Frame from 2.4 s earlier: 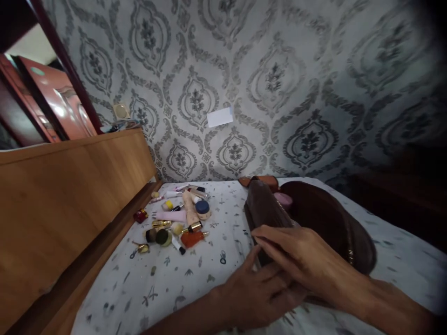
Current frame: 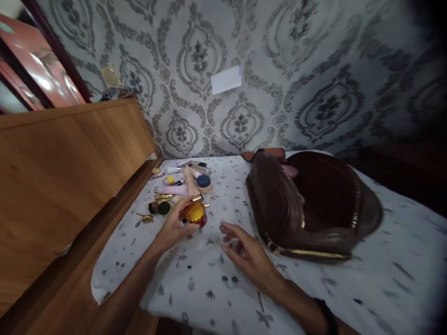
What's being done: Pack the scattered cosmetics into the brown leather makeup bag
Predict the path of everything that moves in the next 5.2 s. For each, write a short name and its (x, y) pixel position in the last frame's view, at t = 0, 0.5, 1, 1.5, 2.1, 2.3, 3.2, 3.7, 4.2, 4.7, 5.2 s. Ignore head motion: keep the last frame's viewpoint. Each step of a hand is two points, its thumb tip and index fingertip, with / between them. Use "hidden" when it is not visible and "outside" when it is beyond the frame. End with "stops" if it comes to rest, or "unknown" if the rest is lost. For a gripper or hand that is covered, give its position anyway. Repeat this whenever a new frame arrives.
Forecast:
red jar with gold lid: (195, 215) (228, 231) (229, 225) (229, 226) (228, 226) (230, 227) (229, 231) (273, 256) (317, 320) (315, 298) (369, 231)
left hand: (199, 224)/(193, 197) (226, 241)/(220, 212) (234, 239)/(222, 212) (232, 237)/(224, 216) (233, 238)/(222, 214) (232, 240)/(223, 216) (233, 240)/(234, 223) unknown
right hand: (225, 245)/(220, 225) (224, 241)/(225, 218) (235, 230)/(230, 218) (237, 226)/(234, 220) (236, 226)/(230, 217) (237, 225)/(230, 215) (227, 243)/(228, 209) (260, 270)/(251, 213) outside/(268, 252) outside/(286, 254) (384, 239)/(342, 192)

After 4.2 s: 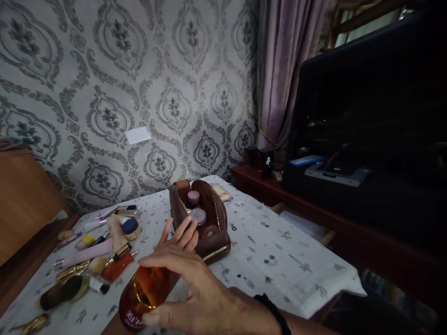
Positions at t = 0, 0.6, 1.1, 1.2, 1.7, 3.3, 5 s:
red jar with gold lid: (144, 298) (160, 286) (187, 227) (196, 204) (200, 209) hidden (205, 223)
left hand: (186, 241)/(201, 235) (195, 244)/(211, 238) (199, 245)/(209, 235) (197, 245)/(211, 236) (195, 245)/(210, 236) (193, 247)/(209, 237) (175, 236)/(180, 223)
right hand: (134, 333)/(133, 268) (159, 321)/(151, 263) (190, 228)/(185, 207) (197, 204)/(194, 191) (198, 211)/(193, 197) (207, 223)/(203, 223) (181, 214)/(176, 210)

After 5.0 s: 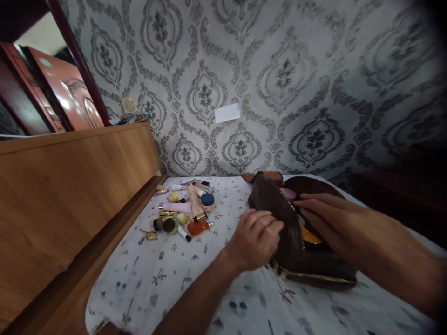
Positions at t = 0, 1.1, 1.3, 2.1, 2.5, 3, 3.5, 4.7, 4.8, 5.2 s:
peach jar with blue lid: (207, 202) (211, 200) (212, 201) (232, 233) (234, 235) (233, 236) (233, 237) (249, 242) (252, 245) (298, 281)
left hand: (274, 236)/(281, 224) (214, 202)/(209, 192) (214, 203)/(212, 193) (230, 225)/(234, 218) (232, 228)/(235, 224) (233, 230)/(231, 226) (232, 230)/(232, 227) unknown
right hand: (298, 216)/(284, 208) (233, 242)/(227, 241) (234, 242)/(227, 239) (229, 242)/(229, 227) (230, 242)/(230, 235) (231, 243)/(231, 233) (232, 244)/(229, 237) (253, 260)/(241, 226) (258, 270)/(246, 227) outside/(287, 244)

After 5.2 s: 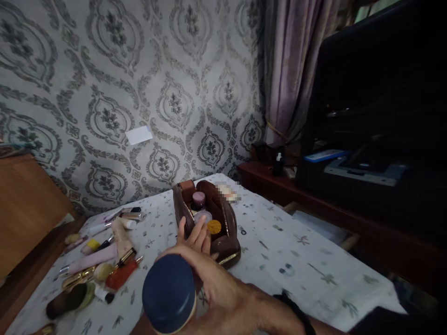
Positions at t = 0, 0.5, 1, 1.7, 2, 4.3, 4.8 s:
peach jar with blue lid: (170, 296) (225, 235) (218, 205) (202, 216) (197, 222) hidden (199, 227)
left hand: (214, 247)/(216, 232) (212, 255)/(219, 245) (207, 253)/(215, 248) stops
right hand: outside/(153, 266) (217, 250)/(210, 216) (213, 206)/(212, 191) (205, 224)/(201, 211) (200, 230)/(198, 224) unknown

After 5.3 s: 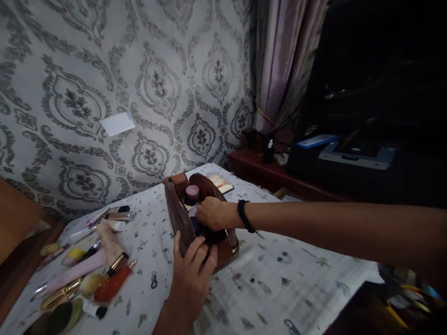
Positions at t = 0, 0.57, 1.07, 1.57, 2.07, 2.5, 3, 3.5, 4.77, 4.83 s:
beige cosmetic tube: (111, 245) (111, 245) (111, 245) (111, 245) (100, 232) (117, 243) (142, 259) (142, 253) (138, 256) (138, 256)
left hand: (210, 257)/(217, 247) (206, 258)/(214, 246) (166, 264)/(170, 251) (124, 267)/(118, 255) (111, 243)/(110, 237) unknown
right hand: (205, 221)/(205, 223) (173, 272)/(166, 270) outside (134, 282)/(138, 295) (130, 289)/(142, 299) (132, 282)/(139, 291) (140, 264)/(142, 253) (146, 267)/(148, 246) (149, 269)/(144, 265) (150, 271)/(143, 266)

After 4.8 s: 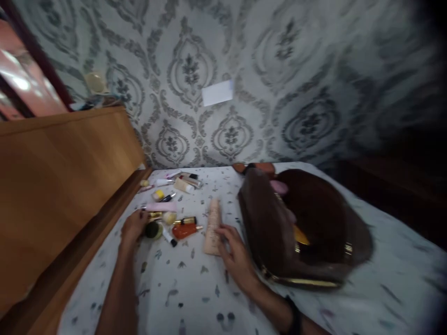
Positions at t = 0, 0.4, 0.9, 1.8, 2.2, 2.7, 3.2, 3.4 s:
shiny gold bottle: (155, 216) hidden hidden (216, 227) (212, 223) (212, 224) (201, 233) (201, 233)

